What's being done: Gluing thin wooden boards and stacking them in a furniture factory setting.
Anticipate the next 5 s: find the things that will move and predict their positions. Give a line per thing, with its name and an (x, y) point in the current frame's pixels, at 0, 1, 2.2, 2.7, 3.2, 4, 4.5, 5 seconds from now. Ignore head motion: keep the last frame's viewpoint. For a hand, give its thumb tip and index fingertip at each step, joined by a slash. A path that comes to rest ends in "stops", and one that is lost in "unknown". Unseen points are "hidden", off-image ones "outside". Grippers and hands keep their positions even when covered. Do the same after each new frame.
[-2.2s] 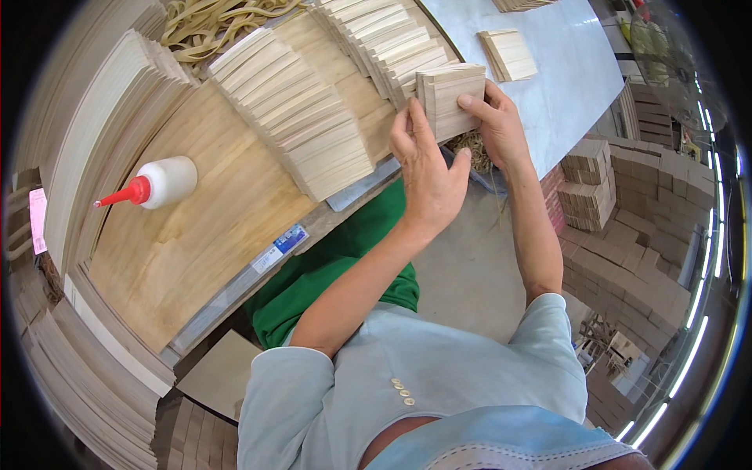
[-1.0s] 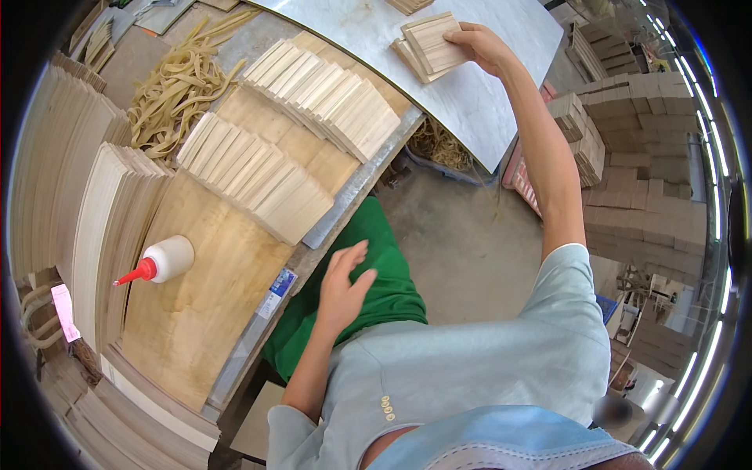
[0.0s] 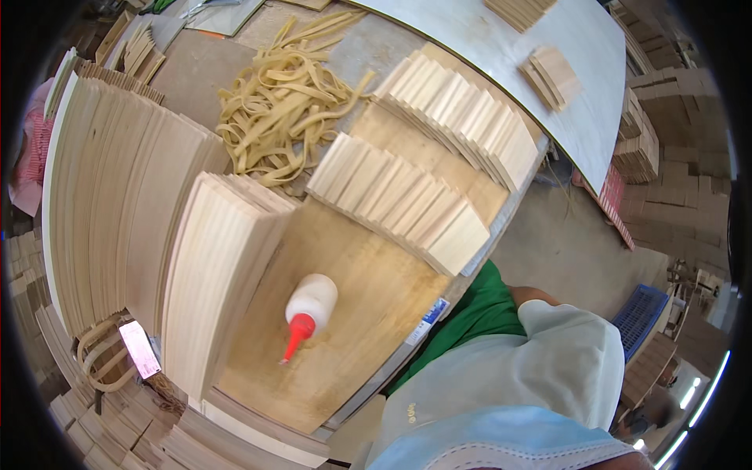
white glue bottle with red nozzle: (310, 305) (304, 293) (529, 147) (375, 79) (337, 99) (389, 61) (333, 97) (334, 106)
left hand: (340, 336)/(337, 330) (400, 392)/(388, 378) (470, 250)/(470, 218) (460, 251)/(464, 212) (466, 249)/(468, 212) stops
right hand: (495, 288)/(491, 283) (318, 307)/(297, 264) (558, 149)/(511, 99) (401, 69)/(375, 44) (354, 89)/(341, 70) (423, 29)/(395, 37) (347, 88)/(336, 69) (345, 102)/(335, 81)

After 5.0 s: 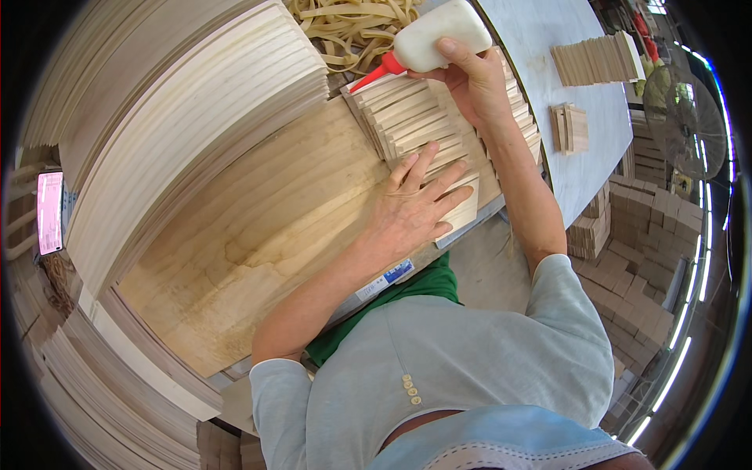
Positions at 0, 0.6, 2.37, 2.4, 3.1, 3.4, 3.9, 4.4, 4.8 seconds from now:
white glue bottle with red nozzle: (438, 38) (449, 42) (469, 65) (470, 65) (525, 71) (483, 83) (491, 82) (531, 88) (489, 104)
right hand: (443, 42)/(432, 23) (453, 47)/(450, 23) (468, 79)/(478, 42) (469, 79)/(481, 42) (524, 80)/(530, 53) (489, 98)/(494, 63) (488, 98)/(506, 60) (531, 98)/(539, 72) (489, 122)/(500, 80)

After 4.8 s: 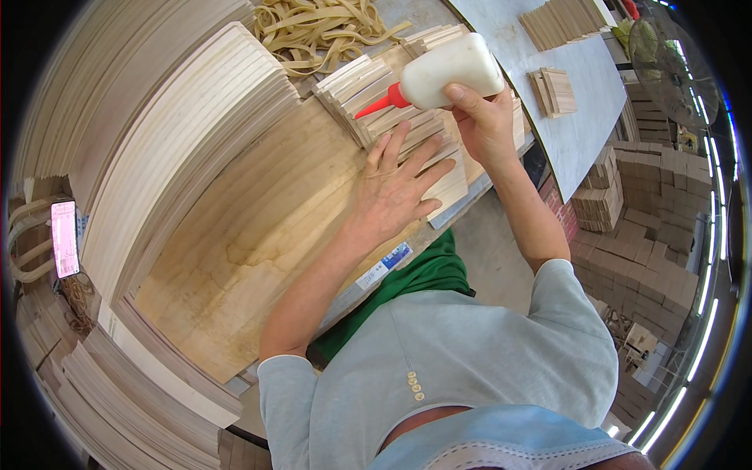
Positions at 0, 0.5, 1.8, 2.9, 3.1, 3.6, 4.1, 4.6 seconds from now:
white glue bottle with red nozzle: (448, 73) (458, 75) (460, 87) (483, 94) (468, 95) (475, 99) (490, 90) (524, 99)
right hand: (449, 88)/(456, 50) (456, 91)/(470, 51) (457, 105)/(472, 64) (487, 106)/(484, 75) (468, 107)/(473, 72) (471, 113)/(483, 76) (486, 105)/(504, 70) (523, 110)/(526, 81)

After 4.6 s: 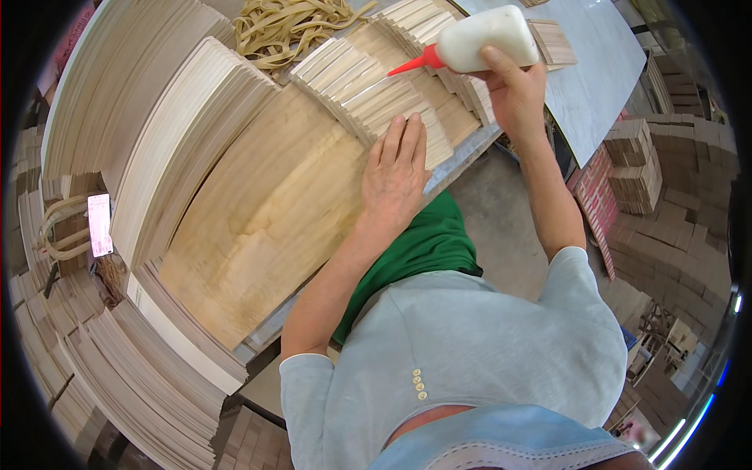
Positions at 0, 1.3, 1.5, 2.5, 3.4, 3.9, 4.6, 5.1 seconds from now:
white glue bottle with red nozzle: (482, 42) (470, 66) (443, 79) (501, 72) (476, 80) (450, 91) (500, 77) (473, 104)
left hand: (424, 176)/(421, 127) (424, 174)/(421, 127) (424, 173)/(421, 127) (422, 172)/(420, 130) (429, 184)/(433, 145) stops
right hand: (479, 52)/(482, 25) (470, 80)/(479, 45) (440, 94)/(454, 55) (503, 82)/(509, 51) (479, 92)/(483, 53) (447, 109)/(459, 68) (492, 94)/(512, 54) (471, 123)/(486, 77)

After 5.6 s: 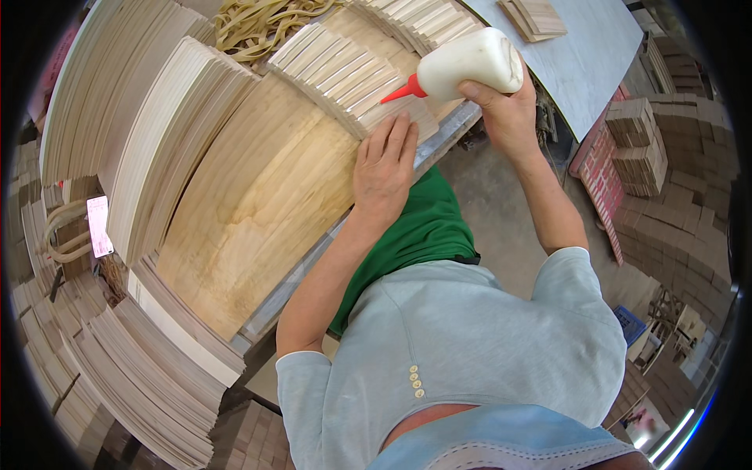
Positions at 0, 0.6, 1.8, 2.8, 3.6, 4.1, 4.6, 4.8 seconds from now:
white glue bottle with red nozzle: (464, 67) (507, 58) (559, 44) outside outside outside outside outside
left hand: (408, 154)/(411, 127) (402, 156)/(412, 129) (435, 145)/(437, 115) (482, 93)/(485, 74) (485, 95)/(486, 78) unknown
right hand: (459, 85)/(476, 43) (505, 75)/(513, 38) (580, 52)/(560, 27) outside outside outside outside outside

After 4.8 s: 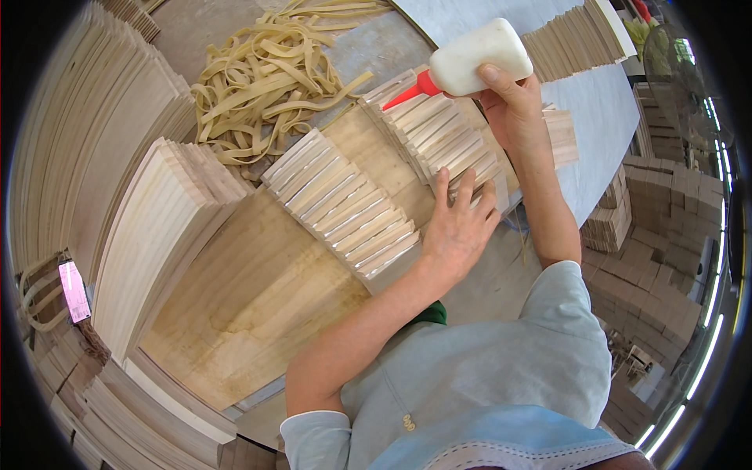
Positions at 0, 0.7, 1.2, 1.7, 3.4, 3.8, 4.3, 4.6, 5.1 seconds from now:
white glue bottle with red nozzle: (475, 60) (502, 60) (533, 64) (487, 84) (518, 93) (521, 82) (546, 83) (519, 109) (511, 111)
right hand: (487, 67)/(477, 43) (505, 73)/(513, 40) (536, 73)/(537, 46) (491, 98)/(496, 60) (516, 106)/(529, 70) (514, 98)/(538, 57) (541, 95)/(558, 63) (524, 123)/(528, 83) (512, 128)/(523, 86)

